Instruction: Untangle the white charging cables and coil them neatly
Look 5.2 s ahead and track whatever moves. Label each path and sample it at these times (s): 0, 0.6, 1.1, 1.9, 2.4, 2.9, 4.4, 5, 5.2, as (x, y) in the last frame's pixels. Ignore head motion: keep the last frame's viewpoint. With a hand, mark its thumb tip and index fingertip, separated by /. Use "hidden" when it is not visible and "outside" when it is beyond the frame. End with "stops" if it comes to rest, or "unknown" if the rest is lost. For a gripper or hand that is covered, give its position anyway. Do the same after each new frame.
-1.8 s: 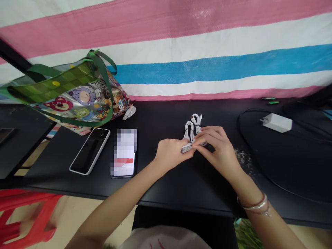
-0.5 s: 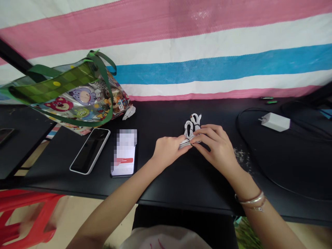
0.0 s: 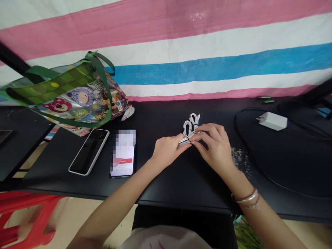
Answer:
coiled white charging cable with black tie: (187, 140) (190, 137) (188, 137) (187, 140) (188, 139) (188, 137) (192, 146) (194, 138) (193, 138)
left hand: (189, 144)/(181, 143) (184, 139)/(188, 134) (183, 138)/(185, 134) (186, 136)/(192, 130) (190, 140)/(194, 128) (188, 141)/(189, 128) (186, 141)/(192, 146) (187, 139)/(189, 142) (191, 138)/(192, 143)
right hand: (191, 137)/(190, 140) (195, 134)/(194, 137) (192, 137)/(190, 140) (192, 138)/(189, 141) (193, 136)/(191, 138) (192, 136)/(191, 138) (193, 137)/(191, 141) (195, 134)/(197, 137) (196, 135)/(196, 138)

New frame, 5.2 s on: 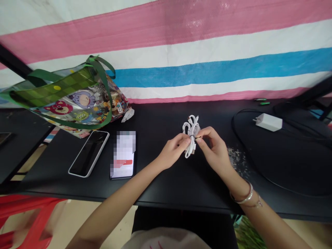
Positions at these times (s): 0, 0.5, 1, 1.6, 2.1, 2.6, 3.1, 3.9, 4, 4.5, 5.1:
left hand: (190, 139)/(191, 144) (190, 143)/(191, 137) (187, 141)/(190, 137) stops

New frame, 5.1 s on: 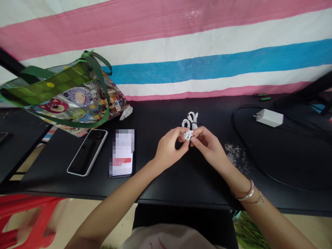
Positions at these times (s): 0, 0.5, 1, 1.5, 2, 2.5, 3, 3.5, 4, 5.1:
left hand: (185, 141)/(189, 136) (185, 141)/(189, 136) (185, 141)/(190, 136) (185, 139)/(189, 135) (186, 137)/(189, 134) (184, 138)/(188, 134) (187, 139)/(187, 133) (189, 141)/(187, 135) (191, 142)/(188, 137) (193, 143)/(189, 139)
right hand: (191, 138)/(191, 139) (190, 137)/(191, 139) (189, 137)/(191, 139) (188, 137)/(191, 139) (187, 137)/(189, 138) (192, 134)/(191, 135) (195, 135)/(191, 127) (193, 135)/(189, 133) (191, 136)/(190, 139) (191, 137)/(191, 141)

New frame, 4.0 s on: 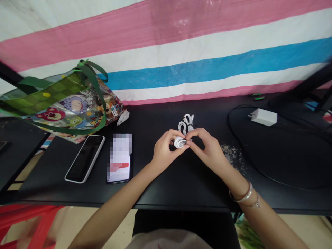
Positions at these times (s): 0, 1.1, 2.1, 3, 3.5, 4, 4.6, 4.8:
coiled white charging cable with black tie: (180, 142) (179, 141) (185, 147) (183, 143) (182, 143) (181, 141) (184, 143) (187, 143)
left hand: (187, 145)/(183, 141) (188, 146)/(184, 142) (196, 147)/(185, 145) (192, 144)/(183, 140) (193, 143)/(184, 140) (187, 142)/(181, 141) (181, 142)/(185, 141) (182, 143)/(189, 140)
right hand: (186, 139)/(185, 142) (185, 141)/(185, 144) (185, 144)/(180, 147) (185, 142)/(185, 146) (185, 141)/(186, 146) (185, 139)/(185, 145) (185, 138)/(186, 142) (185, 138)/(186, 142)

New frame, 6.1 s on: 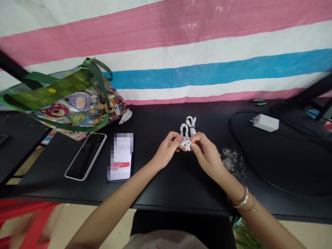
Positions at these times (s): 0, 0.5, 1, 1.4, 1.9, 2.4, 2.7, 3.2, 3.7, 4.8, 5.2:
coiled white charging cable with black tie: (185, 144) (187, 144) (187, 142) (190, 144) (190, 144) (190, 144) (191, 145) (191, 146) (193, 149) (194, 149) (190, 153)
left hand: (184, 135)/(179, 142) (184, 139)/(175, 135) (187, 144)/(180, 134) (186, 145)/(193, 141) (187, 144)/(193, 138) (187, 144)/(194, 137) (188, 145)/(194, 139) (190, 145)/(194, 141) (188, 146)/(196, 150) (180, 137)/(185, 141) (181, 136)/(185, 138)
right hand: (189, 142)/(189, 146) (190, 141)/(190, 144) (188, 139)/(189, 143) (190, 141)/(189, 143) (189, 143)/(187, 144) (187, 143)/(185, 144) (186, 143)/(187, 148) (189, 143)/(188, 149) (189, 141)/(195, 148) (198, 135)/(198, 148) (189, 141)/(192, 153)

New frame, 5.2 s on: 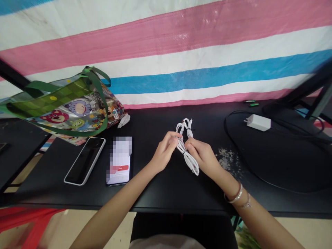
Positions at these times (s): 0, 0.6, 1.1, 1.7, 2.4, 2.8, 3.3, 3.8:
coiled white charging cable with black tie: (186, 154) (183, 152) (182, 147) (182, 148) (183, 146) (184, 145) (184, 147) (184, 148)
left hand: (177, 138)/(181, 139) (179, 143)/(174, 137) (182, 145)/(176, 139) (181, 145)/(180, 143) (182, 145)/(180, 141) (185, 147)/(181, 143) (187, 150)/(190, 156) (186, 147)/(188, 147)
right hand: (185, 142)/(189, 154) (183, 142)/(184, 151) (184, 141)/(186, 149) (185, 141)/(185, 149) (186, 139)/(186, 147) (188, 137)/(188, 147) stops

